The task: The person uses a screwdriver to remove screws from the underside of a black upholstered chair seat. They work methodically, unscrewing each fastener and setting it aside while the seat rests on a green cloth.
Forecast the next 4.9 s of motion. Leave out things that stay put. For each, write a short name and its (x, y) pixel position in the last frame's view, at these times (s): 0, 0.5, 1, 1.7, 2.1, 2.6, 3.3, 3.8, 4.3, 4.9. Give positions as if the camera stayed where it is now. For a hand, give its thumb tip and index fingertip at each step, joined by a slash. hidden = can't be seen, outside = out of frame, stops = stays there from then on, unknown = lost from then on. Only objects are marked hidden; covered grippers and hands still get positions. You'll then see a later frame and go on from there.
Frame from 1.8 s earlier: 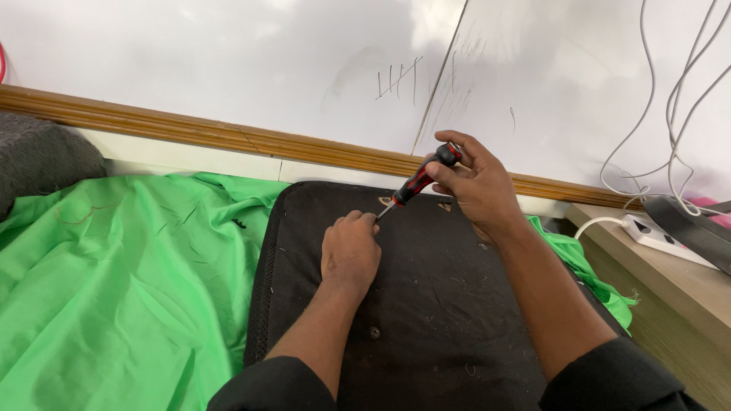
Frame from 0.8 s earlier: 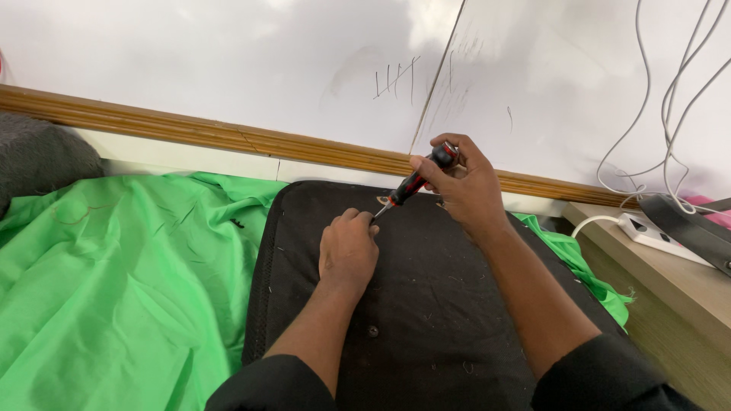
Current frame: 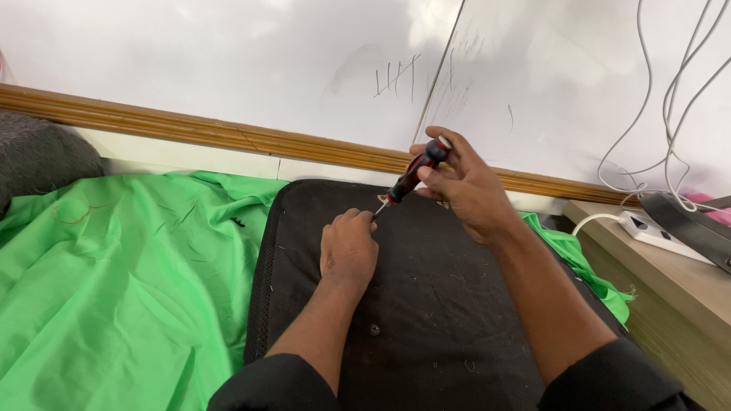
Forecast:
right hand: (417, 168)/(427, 132) (425, 168)/(434, 129) (420, 174)/(431, 150) (417, 175)/(423, 144) (410, 183)/(418, 141) (415, 174)/(423, 143) (416, 172)/(427, 144) (413, 179)/(420, 153) (421, 180)/(434, 140) (422, 166)/(429, 134)

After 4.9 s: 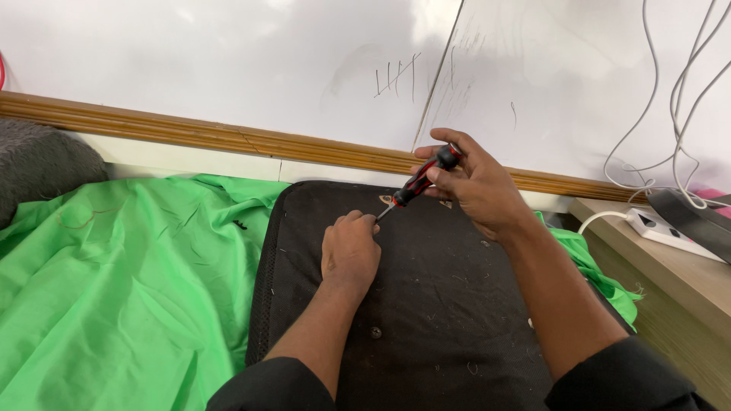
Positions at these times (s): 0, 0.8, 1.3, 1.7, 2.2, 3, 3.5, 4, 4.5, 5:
red and black screwdriver: (415, 186) (417, 186) (413, 184) (413, 184) (417, 182) (414, 183) (416, 186) (470, 200) (554, 258) (589, 260)
left hand: (374, 228)/(372, 233) (378, 222)/(376, 228) (378, 222)/(374, 226) (378, 224)/(375, 228) (374, 227)/(375, 228) (379, 225)/(374, 232) (376, 228)/(376, 228) (368, 229)/(361, 212) (322, 230)/(272, 217) (325, 212)/(267, 213)
right hand: (425, 167)/(432, 135) (417, 164)/(436, 152) (414, 169)/(435, 139) (425, 169)/(442, 139) (430, 168)/(439, 153) (418, 171)/(426, 163) (421, 172)/(432, 165) (475, 173)/(479, 193) (518, 235)/(537, 250) (547, 247)/(554, 248)

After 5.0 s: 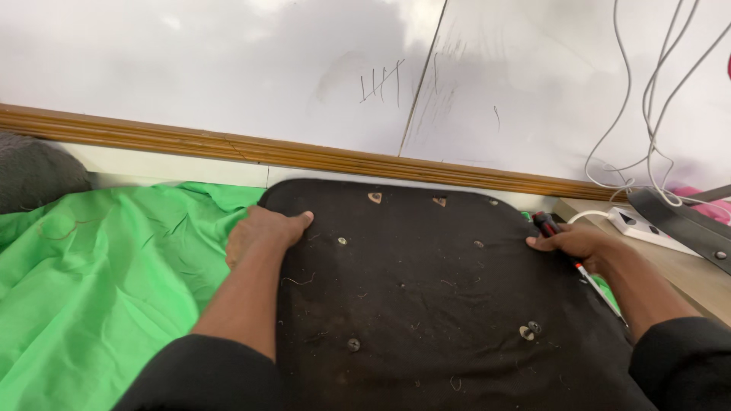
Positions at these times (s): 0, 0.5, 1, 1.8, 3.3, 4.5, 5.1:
red and black screwdriver: (569, 253) (571, 275) (564, 274) (501, 195) (387, 162) stops
black upholstered chair seat: (434, 319) (436, 353) (430, 349) (400, 354) stops
left hand: (311, 216)/(254, 219) (280, 237)/(235, 247) (277, 239)/(239, 248) (341, 207)/(339, 196) (361, 215)/(365, 208) (371, 208)/(367, 215) (366, 210)/(365, 215)
right hand: (529, 242)/(536, 243) (529, 268)/(542, 267) (522, 263)/(532, 264) (469, 175)/(492, 198) (378, 153)/(405, 115) (397, 147)/(395, 124) (388, 144)/(401, 126)

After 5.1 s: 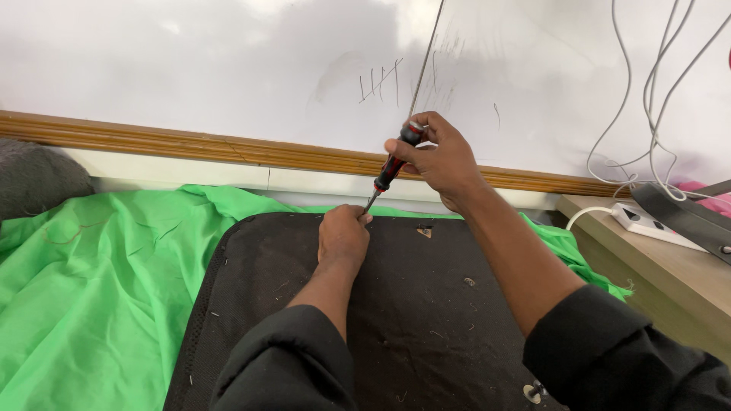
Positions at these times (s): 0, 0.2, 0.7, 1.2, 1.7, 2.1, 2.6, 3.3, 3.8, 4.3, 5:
red and black screwdriver: (391, 169) (389, 169) (387, 165) (385, 168) (397, 170) (400, 168) (402, 172) stops
left hand: (367, 214)/(366, 219) (363, 220)/(365, 219) (357, 220)/(362, 204) (360, 217)/(363, 218) (368, 218)/(362, 219) (369, 220)/(364, 222) (371, 220)/(365, 222) (369, 220)/(361, 224) stops
right hand: (390, 146)/(403, 127) (392, 149)/(395, 119) (383, 143)/(393, 119) (379, 141)/(391, 121) (404, 148)/(416, 129) (414, 147)/(420, 117) (418, 156)/(431, 123) (414, 161)/(424, 131) (409, 158)/(426, 124) (412, 161)/(423, 125) (418, 162)/(425, 126)

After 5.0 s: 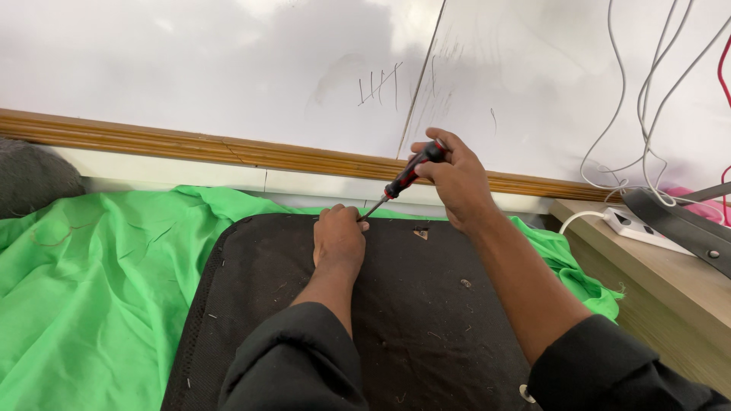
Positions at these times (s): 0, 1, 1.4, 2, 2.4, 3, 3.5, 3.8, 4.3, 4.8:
right hand: (418, 164)/(425, 128) (412, 173)/(427, 137) (397, 165)/(417, 146) (397, 164)/(415, 146) (409, 162)/(425, 126) (410, 163)/(424, 128) (406, 168)/(423, 125) (402, 154)/(419, 133) (403, 156)/(423, 136) (414, 147)/(434, 131)

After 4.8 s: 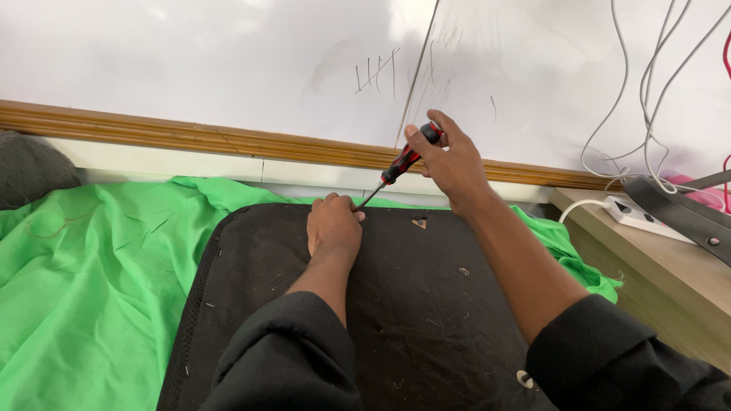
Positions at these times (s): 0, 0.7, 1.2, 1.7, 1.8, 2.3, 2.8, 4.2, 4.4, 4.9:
right hand: (410, 135)/(430, 119) (406, 137)/(418, 115) (406, 136)/(418, 116) (407, 137)/(419, 116) (405, 136)/(417, 111) (404, 140)/(420, 111) (392, 141)/(419, 116) (395, 134)/(409, 108) (399, 139)/(414, 111) (397, 137)/(411, 117)

